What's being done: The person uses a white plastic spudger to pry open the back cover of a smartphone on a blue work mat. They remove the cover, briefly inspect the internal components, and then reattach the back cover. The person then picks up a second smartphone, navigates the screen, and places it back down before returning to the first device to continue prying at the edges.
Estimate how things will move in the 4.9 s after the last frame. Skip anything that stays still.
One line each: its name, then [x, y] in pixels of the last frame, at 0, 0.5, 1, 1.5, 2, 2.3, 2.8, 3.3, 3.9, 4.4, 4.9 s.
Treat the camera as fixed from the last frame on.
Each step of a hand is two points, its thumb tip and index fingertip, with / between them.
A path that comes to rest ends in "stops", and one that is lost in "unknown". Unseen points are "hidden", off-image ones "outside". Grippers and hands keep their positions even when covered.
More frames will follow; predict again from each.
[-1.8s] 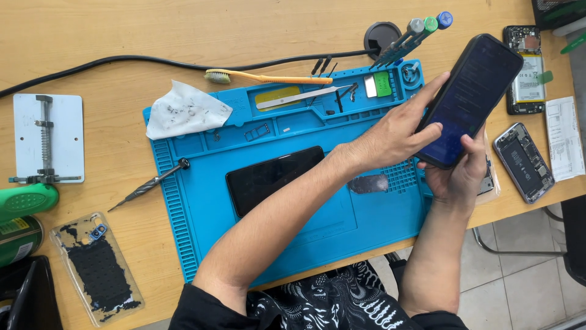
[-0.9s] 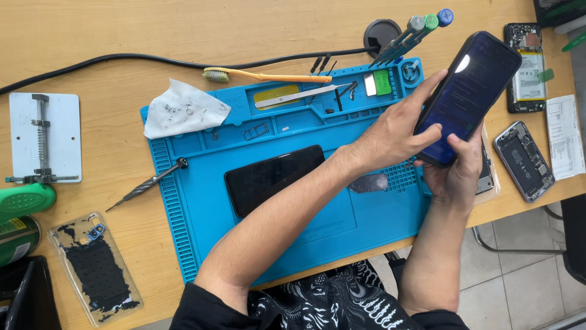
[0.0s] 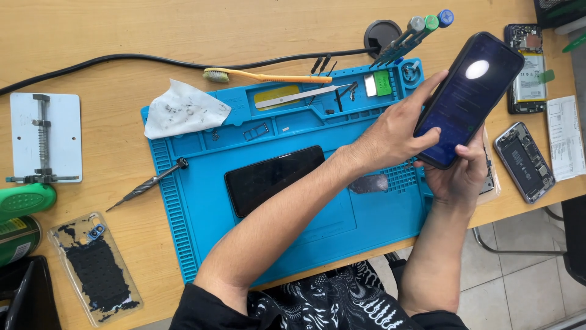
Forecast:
smartphone in black case: [468, 100] [471, 102] [464, 102] [472, 102] [471, 103] [465, 105] [466, 104] [472, 102] [578, 116] hidden hidden
left hand: [441, 128]/[448, 71] [437, 120]/[452, 71] [432, 114]/[447, 72] [436, 86]/[485, 48] [441, 81]/[487, 47] [439, 79]/[482, 51] [443, 95]/[448, 76] [447, 99]/[454, 87] [480, 137]/[494, 108] [252, 154]/[252, 121] [264, 209]/[247, 165]
right hand: [454, 148]/[465, 102] [471, 140]/[467, 102] [452, 147]/[464, 103] [479, 129]/[466, 99] [476, 129]/[465, 102] [480, 128]/[459, 99] [479, 131]/[459, 104] [470, 135]/[475, 104] [527, 148]/outside [545, 150]/[535, 158] unknown

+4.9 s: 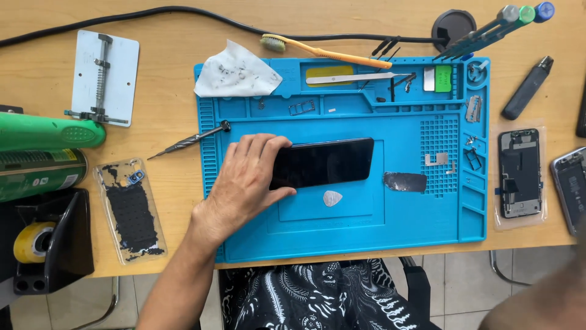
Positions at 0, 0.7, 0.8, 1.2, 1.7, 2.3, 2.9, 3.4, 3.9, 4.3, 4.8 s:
black smartphone body with orange flex cables: [317, 164] [316, 170] [315, 168] [304, 171] [317, 175] [328, 172] [354, 182] [355, 178] [374, 189] [387, 194] [399, 191]
blue phone midframe: hidden [318, 171] [316, 169] [307, 172] [320, 177] [327, 174] [354, 185] [355, 180] [376, 192] [388, 196] [401, 193]
white plastic pry pick: [332, 198] [326, 199] [326, 199] [335, 193] [355, 182] [349, 182] [374, 189] [370, 186] [404, 195] [412, 203] [410, 202]
left hand: [294, 190]/[287, 143] [290, 175]/[290, 163] [288, 175]/[288, 163] [277, 178]/[288, 165] [317, 186]/[324, 170] [328, 181]/[333, 165] [354, 189]/[357, 174] [354, 183]/[359, 170] [379, 198]/[380, 180] [397, 203]/[388, 186] [400, 194]/[394, 188]

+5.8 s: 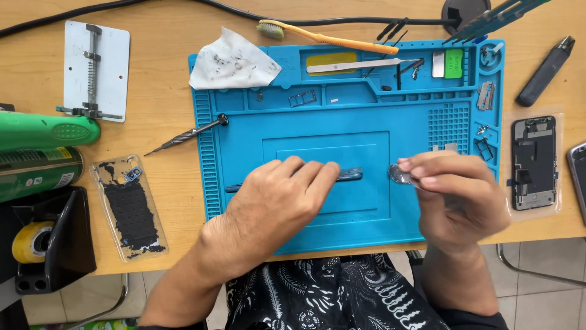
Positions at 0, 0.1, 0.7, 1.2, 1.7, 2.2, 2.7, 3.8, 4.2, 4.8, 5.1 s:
black smartphone body with orange flex cables: [298, 181] [294, 178] [302, 172] [304, 173] [300, 176] [301, 176] [302, 174] [286, 176] [272, 179] [290, 178] [299, 180]
blue phone midframe: [298, 182] [294, 179] [302, 173] [304, 174] [300, 176] [301, 177] [302, 175] [286, 177] [273, 180] [290, 180] [300, 183]
white plastic pry pick: [415, 182] [387, 173] [366, 164] [360, 171] [355, 170] [342, 175] [320, 175] [295, 180] [279, 182] [369, 176] [336, 187]
left hand: [327, 169]/[324, 179] [321, 164]/[317, 180] [318, 158]/[322, 174] [314, 160]/[322, 179] [316, 163]/[320, 181] [313, 166]/[318, 182] [293, 178]/[291, 175] [279, 186]/[283, 170] [271, 188]/[273, 172] [278, 193]/[276, 170] [309, 191]/[309, 173]
right hand: [422, 180]/[429, 182] [392, 171]/[396, 174] [369, 161]/[370, 163] [363, 172]/[364, 173] [358, 171]/[355, 172] [346, 175]/[344, 180] [324, 178]/[322, 179] [303, 178]/[297, 183] [285, 181]/[281, 181] [372, 173]/[382, 176] [337, 185]/[345, 184]

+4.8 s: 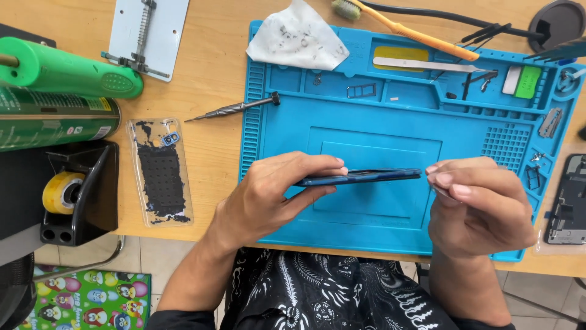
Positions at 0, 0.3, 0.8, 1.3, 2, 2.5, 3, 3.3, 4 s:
black smartphone body with orange flex cables: [353, 177] [369, 181] [373, 183] [415, 190] [426, 194] [441, 188] [416, 182] [368, 160] [393, 164]
blue phone midframe: [353, 179] [373, 185] [379, 185] [418, 203] [431, 205] [445, 194] [422, 184] [381, 155] [395, 165]
white plastic pry pick: [440, 190] [394, 195] [385, 186] [418, 208] [423, 211] [430, 196] [459, 170] [410, 132] hidden
left hand: [335, 189]/[341, 166] [377, 195]/[383, 176] [387, 193]/[390, 176] [417, 202]/[419, 188] [430, 200]/[430, 194] [441, 180]/[434, 185] [421, 194]/[416, 176] [374, 226]/[380, 215] [379, 214]/[386, 199]
right hand: [444, 187]/[454, 193] [402, 193]/[415, 194] [395, 184]/[409, 186] [432, 207]/[449, 214] [434, 208]/[448, 210] [442, 200]/[455, 205] [464, 171]/[476, 173] [424, 172]/[425, 131] [454, 172]/[387, 127]

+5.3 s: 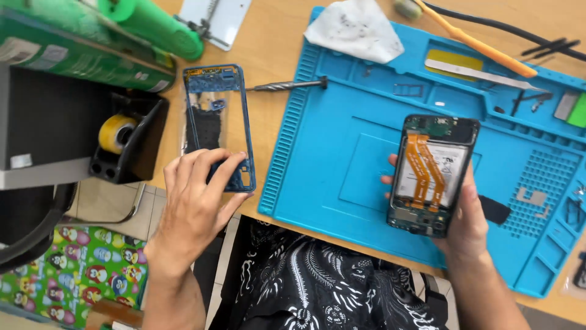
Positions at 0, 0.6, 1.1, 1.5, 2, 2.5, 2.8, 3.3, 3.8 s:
black smartphone body with orange flex cables: [430, 176] [387, 193] [384, 193] [385, 191] [349, 202] stops
blue phone midframe: [218, 128] [190, 140] [276, 169] [253, 170] stops
clear back cover with black patch: [203, 128] [203, 128] [203, 128] [217, 124] [208, 132] [204, 132] [205, 132] [212, 135] [210, 134]
small blue camera lens cover: [218, 105] [218, 105] [218, 105] [237, 117] [247, 124] [252, 121] [252, 120] [248, 121] hidden
left hand: [248, 191]/[243, 155] [208, 195]/[210, 159] [263, 203]/[266, 160] [231, 141]/[223, 102] [244, 130]/[239, 118] [240, 129]/[242, 119] [235, 127]/[240, 118] [234, 144]/[211, 105] [226, 143]/[195, 105]
right hand: [467, 189]/[428, 139] [398, 195]/[391, 154] [394, 196]/[403, 158] [397, 197]/[405, 159] [283, 154]/[271, 139] [274, 129]/[251, 120] [268, 129]/[251, 123] [255, 127]/[244, 123] [247, 126]/[236, 121]

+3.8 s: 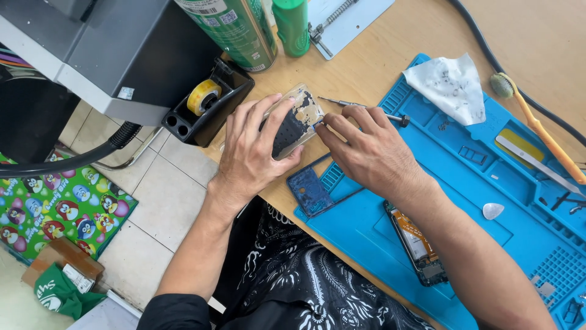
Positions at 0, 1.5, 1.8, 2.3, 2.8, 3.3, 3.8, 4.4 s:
clear back cover with black patch: [282, 128] [294, 137] [294, 136] [296, 132] [297, 131] [292, 126] [282, 117] [279, 125]
small blue camera lens cover: hidden [338, 131] [340, 131] [341, 130] [337, 133] [333, 122] [312, 109] [312, 113]
dark metal precision screwdriver: [363, 108] [363, 108] [363, 108] [363, 108] [363, 108] [363, 108] [370, 97] [458, 59]
left hand: [296, 143]/[291, 101] [312, 154]/[308, 113] [310, 153]/[307, 114] [292, 148]/[329, 140] [300, 152]/[324, 139] [300, 155]/[310, 124] [296, 147]/[289, 104] [293, 159]/[268, 113]
right hand: [327, 136]/[320, 128] [328, 137]/[325, 136] [325, 135]/[327, 139] [329, 134]/[330, 141] [330, 134]/[325, 125] [344, 112]/[334, 83] [377, 104]/[377, 98] [424, 114]/[429, 80]

